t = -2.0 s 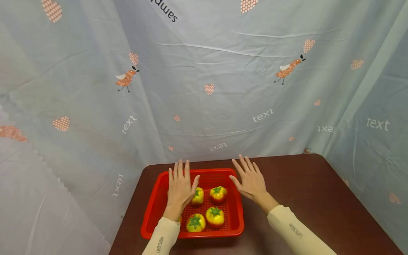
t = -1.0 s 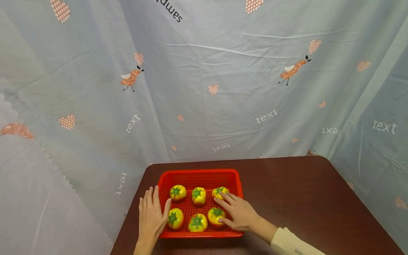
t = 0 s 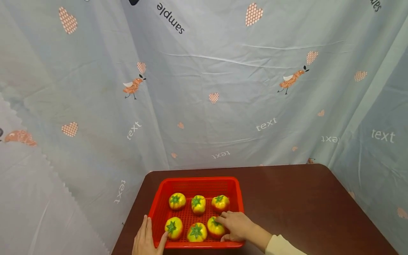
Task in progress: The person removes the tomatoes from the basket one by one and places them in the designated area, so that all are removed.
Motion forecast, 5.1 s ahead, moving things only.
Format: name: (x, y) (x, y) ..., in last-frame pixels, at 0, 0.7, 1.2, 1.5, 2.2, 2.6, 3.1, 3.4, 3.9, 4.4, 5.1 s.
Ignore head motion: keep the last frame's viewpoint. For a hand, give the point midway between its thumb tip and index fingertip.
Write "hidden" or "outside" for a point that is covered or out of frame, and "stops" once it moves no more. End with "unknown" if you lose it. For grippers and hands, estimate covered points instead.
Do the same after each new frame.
yellow-red tomato: (216, 226) (215, 225) (215, 225) (215, 225) (215, 214) (218, 205) (228, 188) (234, 184) (248, 181) (252, 191) (253, 198)
right hand: (209, 230) (203, 226) (204, 226) (204, 224) (204, 213) (208, 203) (218, 188) (225, 183) (238, 181) (242, 191) (242, 198)

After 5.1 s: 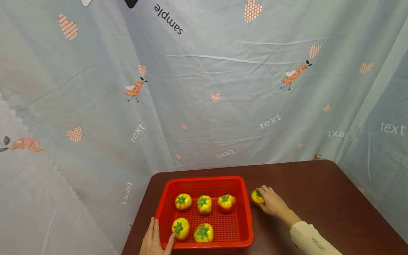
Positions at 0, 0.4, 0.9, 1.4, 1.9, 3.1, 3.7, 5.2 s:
right hand: (248, 197) (249, 198) (249, 198) (249, 197) (248, 198) (206, 187) (188, 217) (191, 232)

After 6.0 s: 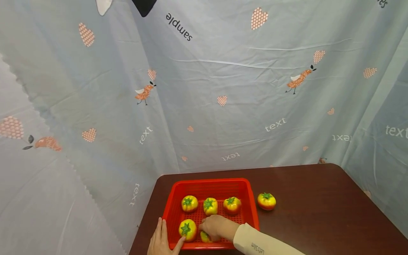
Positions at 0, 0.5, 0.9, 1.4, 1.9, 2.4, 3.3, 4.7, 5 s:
yellow-red tomato: (209, 234) (209, 234) (210, 228) (211, 221) (223, 196) (255, 176) (292, 197) stops

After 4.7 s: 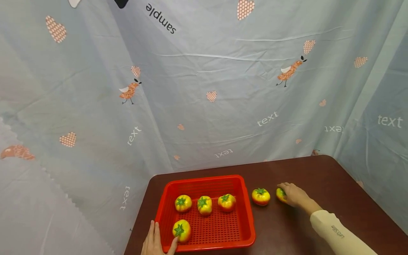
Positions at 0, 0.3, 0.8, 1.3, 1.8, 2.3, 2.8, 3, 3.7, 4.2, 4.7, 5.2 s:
right hand: (271, 191) (271, 191) (270, 191) (271, 191) (262, 182) (242, 175) (221, 183) (216, 190) (214, 201) stops

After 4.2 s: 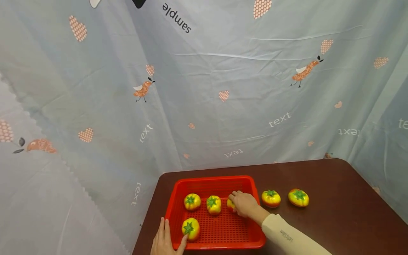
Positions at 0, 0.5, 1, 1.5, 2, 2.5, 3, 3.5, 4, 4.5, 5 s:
yellow-red tomato: (235, 203) (234, 203) (234, 203) (234, 203) (234, 193) (259, 170) (296, 168) (321, 182) (329, 197) stops
right hand: (223, 203) (223, 203) (223, 203) (223, 203) (222, 192) (246, 170) (282, 167) (307, 180) (317, 194) (315, 196) (315, 197)

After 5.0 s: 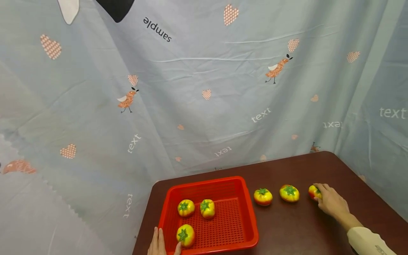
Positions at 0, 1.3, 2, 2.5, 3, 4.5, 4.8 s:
right hand: (304, 190) (305, 189) (300, 186) (268, 172) (224, 184) (208, 204) (202, 200)

